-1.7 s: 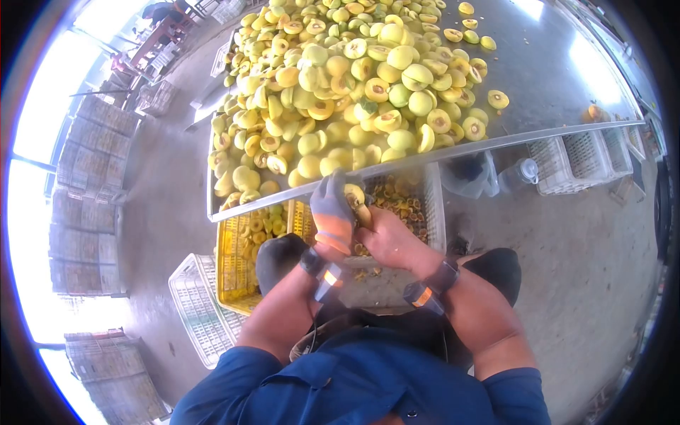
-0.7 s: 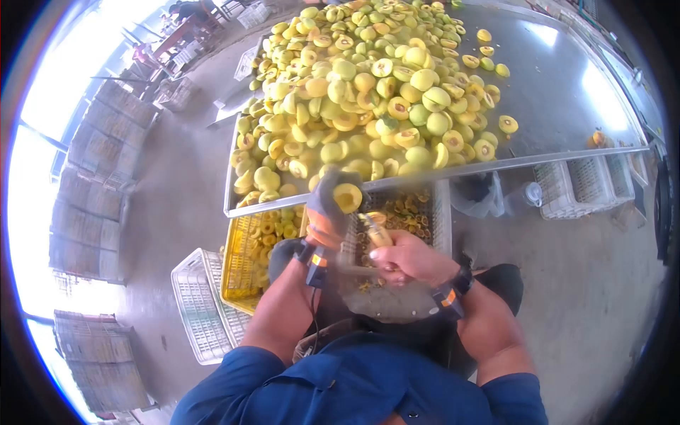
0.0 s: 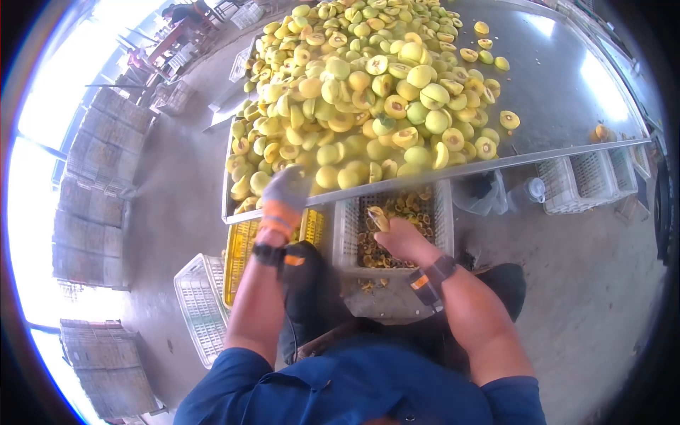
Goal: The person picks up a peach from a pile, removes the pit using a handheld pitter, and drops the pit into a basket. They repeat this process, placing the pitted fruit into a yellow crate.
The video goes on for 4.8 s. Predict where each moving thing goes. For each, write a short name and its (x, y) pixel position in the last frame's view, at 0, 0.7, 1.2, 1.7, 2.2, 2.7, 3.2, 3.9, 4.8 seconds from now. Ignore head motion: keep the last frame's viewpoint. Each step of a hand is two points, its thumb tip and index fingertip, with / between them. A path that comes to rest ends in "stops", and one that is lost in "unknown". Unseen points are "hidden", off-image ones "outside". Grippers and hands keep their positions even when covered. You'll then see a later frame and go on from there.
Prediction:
wooden-handled pitter: (378, 219) (381, 208) (380, 206) (375, 210) (374, 220) (371, 235) (375, 226) (381, 206) (377, 215)
yellow peach half: (350, 177) (352, 179) (367, 191) (365, 198) (364, 203) (339, 204) hidden hidden hidden
yellow peach half: (358, 170) (358, 170) (358, 170) (358, 170) (358, 170) (358, 170) (358, 170) (356, 183) (364, 200)
left hand: (306, 180)/(301, 166) (343, 196)/(339, 169) (368, 201)/(358, 181) (355, 198)/(354, 185) (361, 196)/(360, 187) (332, 194)/(334, 180) (316, 185)/(308, 171) (359, 195)/(360, 167) (368, 197)/(370, 182)
right hand: (380, 237)/(385, 239) (377, 223)/(382, 222) (377, 222)/(380, 220) (371, 226)/(371, 225) (368, 239)/(370, 247) (369, 259)/(378, 265) (369, 240)/(376, 239) (374, 224)/(375, 221) (371, 230)/(369, 231)

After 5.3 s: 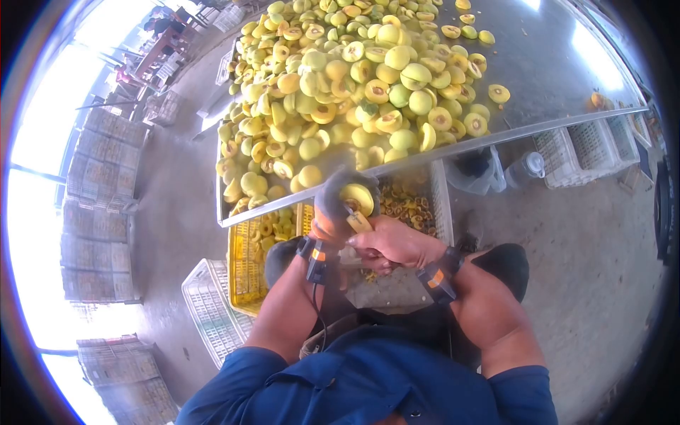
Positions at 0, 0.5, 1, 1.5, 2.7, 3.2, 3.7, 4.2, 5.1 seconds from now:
wooden-handled pitter: (357, 220) (365, 229) (371, 215) (371, 186) (365, 200) (356, 210) (358, 241) (367, 221) (377, 188)
yellow peach half: (362, 159) (362, 159) (361, 155) (350, 166) (359, 185) (352, 191) (296, 196) hidden hidden
yellow peach half: (310, 176) (310, 176) (310, 176) (310, 176) (310, 176) (310, 176) (310, 176) (324, 174) (350, 169)
left hand: (361, 192)/(360, 179) (236, 214)/(240, 214) (369, 159)/(355, 156) (335, 165)/(347, 149) (355, 188)/(344, 166) (358, 185)/(355, 176) (302, 191)/(294, 177) (322, 168)/(317, 152) (351, 177)/(346, 160)
right hand: (352, 241)/(366, 250) (361, 250)/(370, 259) (368, 230)/(373, 228) (362, 203)/(363, 205) (359, 218)/(358, 222) (350, 230)/(355, 234) (355, 262)/(361, 269) (362, 236)/(366, 232) (374, 204)/(378, 202)

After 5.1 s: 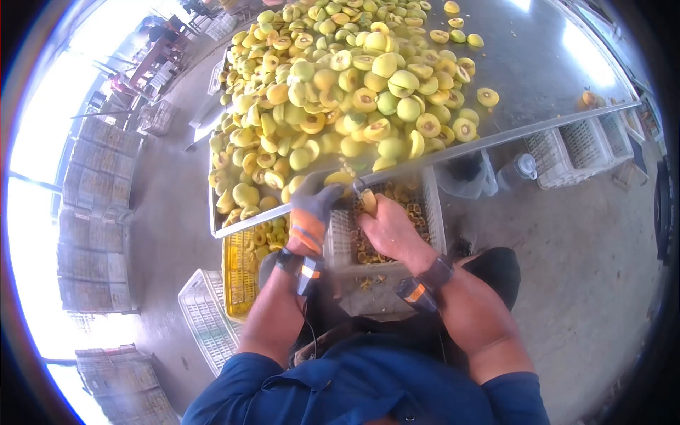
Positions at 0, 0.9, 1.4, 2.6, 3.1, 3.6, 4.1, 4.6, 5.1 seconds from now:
wooden-handled pitter: (365, 198) (347, 220) (335, 220) (343, 205) (345, 194) (345, 203) (344, 211) (341, 206) (334, 213)
orange-yellow peach half: hidden (298, 186) (298, 186) hidden (339, 192) (335, 192) hidden hidden hidden
yellow peach half: hidden (296, 192) (296, 192) (296, 192) (296, 192) (296, 192) (296, 192) (305, 197) (318, 203)
left hand: (339, 187)/(335, 170) (269, 245)/(264, 244) (269, 248)/(264, 247) (307, 181)/(304, 167) (331, 186)/(326, 169) (333, 187)/(324, 173) (237, 228)/(229, 222) (299, 183)/(290, 178) (317, 209)/(308, 185)
right hand: (362, 214)/(367, 211) (340, 235)/(351, 234) (328, 233)/(337, 232) (334, 221)/(337, 220) (332, 210)/(340, 214) (337, 217)/(343, 209) (336, 225)/(347, 222) (335, 221)/(344, 217) (327, 229)/(331, 225)

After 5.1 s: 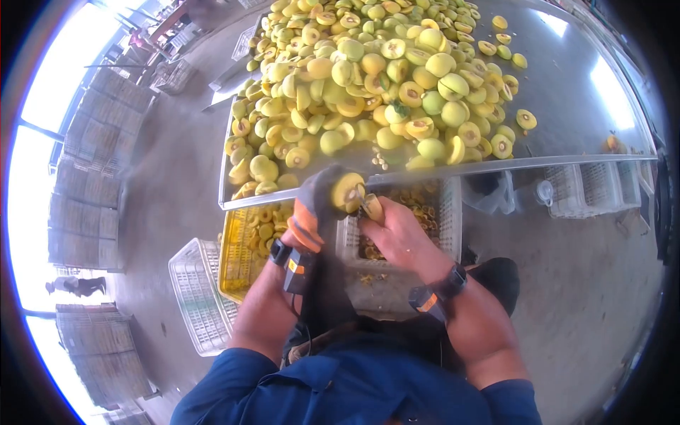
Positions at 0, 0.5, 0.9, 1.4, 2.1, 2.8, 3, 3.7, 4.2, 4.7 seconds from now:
wooden-handled pitter: (371, 206) (367, 214) (362, 229) (356, 244) (394, 229) (380, 191) (382, 195) (380, 203) (371, 218) (363, 237)
yellow peach half: (347, 191) (354, 197) (361, 206) (353, 200) (238, 212) hidden hidden hidden hidden hidden
yellow-green peach half: (333, 141) (333, 141) (333, 141) (333, 141) (333, 141) (349, 165) (362, 176) (368, 185) (360, 197) (363, 211)
left hand: (351, 199)/(347, 171) (356, 191)/(352, 171) (356, 184)/(364, 187) (339, 182)/(340, 174) (247, 202)/(242, 202) (346, 169)/(351, 147) (359, 186)/(364, 158) (370, 200)/(367, 166) (365, 194)/(360, 175) (364, 208)/(364, 189)
right hand: (362, 223)/(364, 218) (360, 233)/(359, 228) (352, 250)/(358, 257) (351, 271)/(361, 275) (381, 234)/(387, 245) (370, 208)/(369, 210) (372, 209)/(370, 208) (371, 218)/(371, 220) (361, 239)/(374, 249) (354, 257)/(365, 264)

